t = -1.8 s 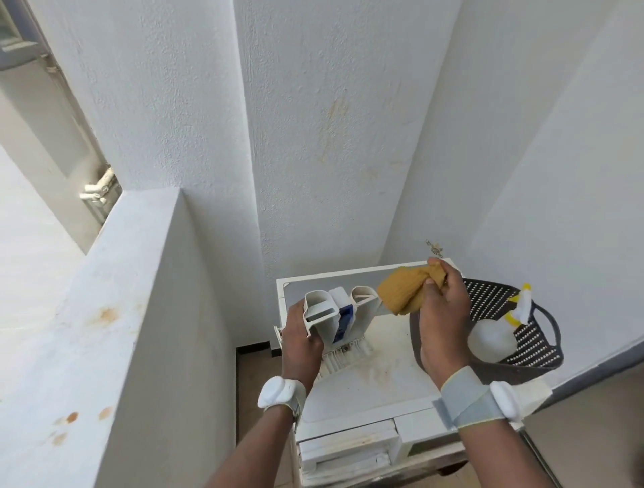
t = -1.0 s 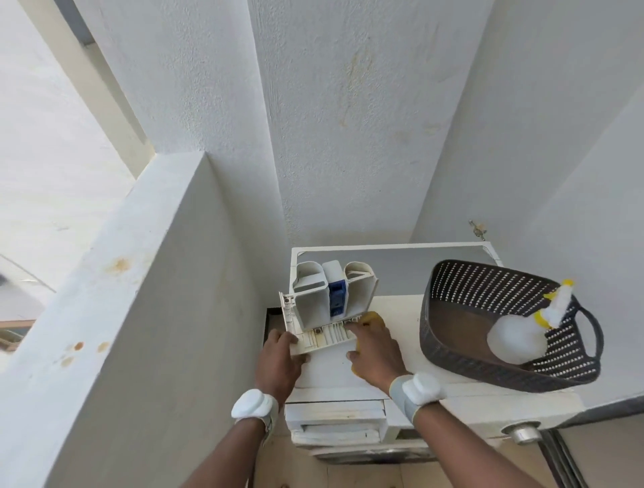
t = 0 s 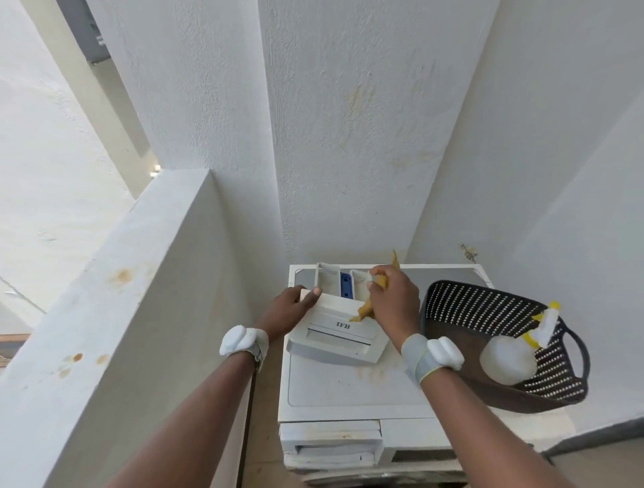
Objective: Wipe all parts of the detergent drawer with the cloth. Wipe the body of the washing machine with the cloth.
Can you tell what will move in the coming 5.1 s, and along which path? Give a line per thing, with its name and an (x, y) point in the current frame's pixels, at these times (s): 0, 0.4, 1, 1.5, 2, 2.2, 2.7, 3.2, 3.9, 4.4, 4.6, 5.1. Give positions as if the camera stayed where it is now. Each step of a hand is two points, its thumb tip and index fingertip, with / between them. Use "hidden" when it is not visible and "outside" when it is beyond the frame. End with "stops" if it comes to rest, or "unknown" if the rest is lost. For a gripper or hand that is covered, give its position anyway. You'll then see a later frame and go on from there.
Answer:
mustard yellow cloth: (375, 291) (337, 297) (375, 370) (356, 417) (345, 416) (300, 414) (351, 428) (339, 428) (302, 436) (346, 437) (305, 446) (272, 447)
left hand: (321, 285)/(309, 306) (299, 286)/(315, 299) (284, 297)/(298, 310) (261, 384)/(268, 403) (255, 440)/(282, 427) (248, 448)/(279, 430) (252, 453)/(279, 433) (256, 459)/(280, 435) (248, 465)/(278, 438) (252, 471)/(276, 438) (250, 476)/(279, 440) outside/(313, 469)
right hand: (374, 284)/(370, 273) (340, 328)/(328, 291) (389, 364)/(392, 340) (383, 419)/(374, 402) (362, 460)/(345, 417) (316, 465)/(302, 419) (371, 466)/(353, 423) (385, 441)/(348, 441) (344, 446)/(305, 444) (372, 443)/(347, 436) (329, 451)/(303, 438) (298, 464)/(290, 453)

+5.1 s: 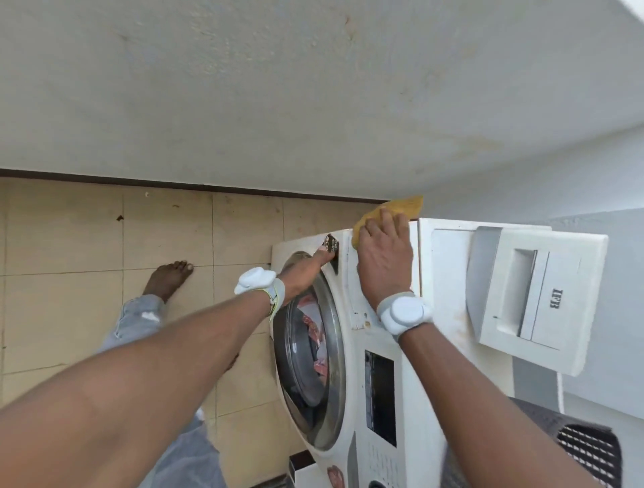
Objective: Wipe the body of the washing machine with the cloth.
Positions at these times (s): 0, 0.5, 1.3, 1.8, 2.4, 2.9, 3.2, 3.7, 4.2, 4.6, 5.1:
mustard yellow cloth: (387, 214) (366, 280) (369, 305) (367, 256) (378, 278) (375, 299) (373, 303) (399, 317) (424, 314) (419, 283) (439, 335)
left hand: (333, 244)/(333, 261) (317, 310)/(325, 269) (318, 317)/(331, 268) (323, 304)/(334, 265) (324, 275)/(347, 232) (320, 268)/(356, 233) (325, 270)/(360, 233) (380, 249)/(421, 230) (369, 253)/(425, 235) (380, 250)/(423, 233) (383, 238)/(426, 230)
right hand: (375, 244)/(373, 235) (357, 319)/(353, 311) (337, 346)/(352, 316) (332, 278)/(345, 243) (327, 295)/(367, 264) (328, 305)/(365, 283) (339, 339)/(362, 308) (400, 376)/(402, 340) (414, 349)/(412, 342) (400, 316)/(400, 313) (420, 342)/(423, 345)

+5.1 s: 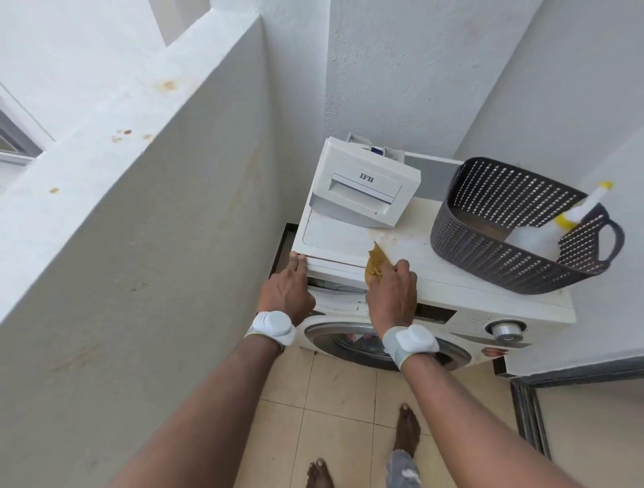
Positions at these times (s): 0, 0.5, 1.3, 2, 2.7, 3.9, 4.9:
mustard yellow cloth: (376, 263) (365, 264) (369, 268) (366, 271) (319, 266) (330, 295) (301, 307)
left hand: (296, 288)/(299, 252) (290, 245)/(293, 231) (305, 226)/(304, 215) (308, 228)/(302, 222) (309, 230)/(303, 232) (308, 214)/(303, 220) (309, 211)/(303, 225)
right hand: (378, 279)/(381, 275) (373, 286)/(373, 280) (370, 289)/(370, 278) (369, 287)/(371, 281) (309, 284)/(314, 274) (327, 316)/(332, 302) (308, 323)/(309, 310)

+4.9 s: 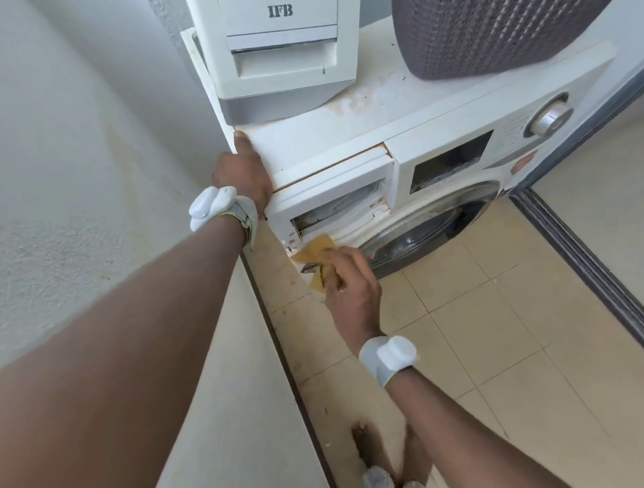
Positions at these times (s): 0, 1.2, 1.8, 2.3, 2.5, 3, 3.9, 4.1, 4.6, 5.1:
mustard yellow cloth: (315, 258) (344, 241) (313, 258) (354, 195) (377, 178) (377, 176) (352, 161) (273, 208) (232, 112) outside
left hand: (234, 132)/(240, 162) (235, 132)/(243, 163) (235, 132)/(242, 162) (235, 132)/(242, 165) (235, 130)/(242, 164) (233, 131)/(245, 171) (221, 130)/(250, 154) (201, 193)/(235, 205) (120, 50)/(161, 98) outside
right hand: (337, 268)/(327, 253) (342, 248)/(348, 235) (308, 267)/(303, 260) (355, 195)/(355, 176) (385, 156)/(380, 138) (389, 137)/(387, 122) (368, 142)/(351, 120) (293, 206)/(272, 175) outside outside

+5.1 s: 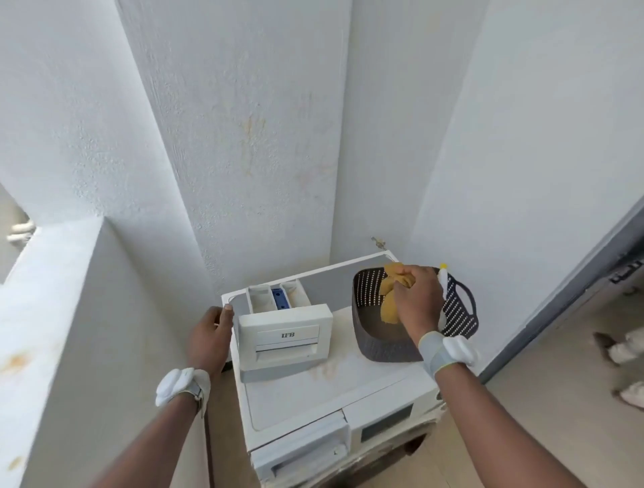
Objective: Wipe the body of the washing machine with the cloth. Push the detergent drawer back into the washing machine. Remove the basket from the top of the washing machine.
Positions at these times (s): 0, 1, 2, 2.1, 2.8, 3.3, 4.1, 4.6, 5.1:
white detergent drawer: (283, 329) (274, 342) outside outside outside outside outside (317, 480) (312, 460)
mustard yellow cloth: (393, 290) (389, 310) stops
left hand: (226, 306)/(231, 321) (261, 363)/(240, 361) outside outside outside outside outside outside/(273, 436) (284, 476)/(274, 452)
right hand: (399, 289)/(394, 275) (302, 310)/(307, 300) outside outside outside outside outside outside/(325, 397) (328, 451)/(334, 409)

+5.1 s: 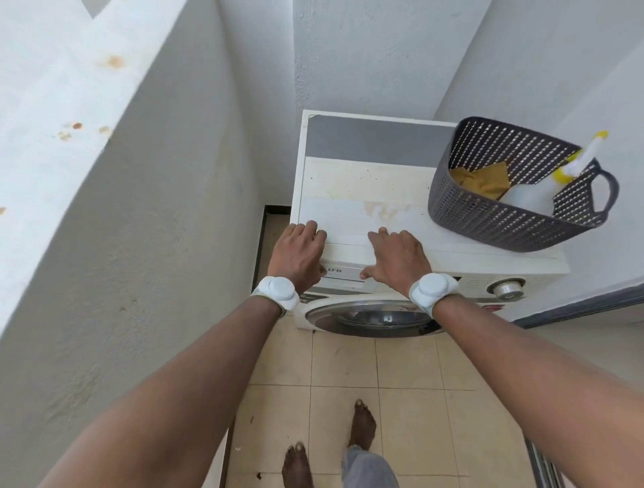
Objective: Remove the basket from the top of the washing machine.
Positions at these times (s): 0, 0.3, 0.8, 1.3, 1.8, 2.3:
white detergent drawer: (342, 270) (349, 280) (429, 280) (429, 280) (429, 280) hidden
dark perforated plastic basket: (518, 186) (518, 186) (521, 190) (498, 187) outside (594, 403)
left hand: (313, 273)/(310, 250) (353, 249)/(323, 256) (496, 138)/(455, 143) (452, 186)/(453, 186) (595, 247)/(591, 249) (548, 364)/(546, 366)
right hand: (358, 272)/(378, 244) (361, 275)/(372, 246) (639, 177)/outside (579, 221)/(572, 209) outside outside/(642, 463)

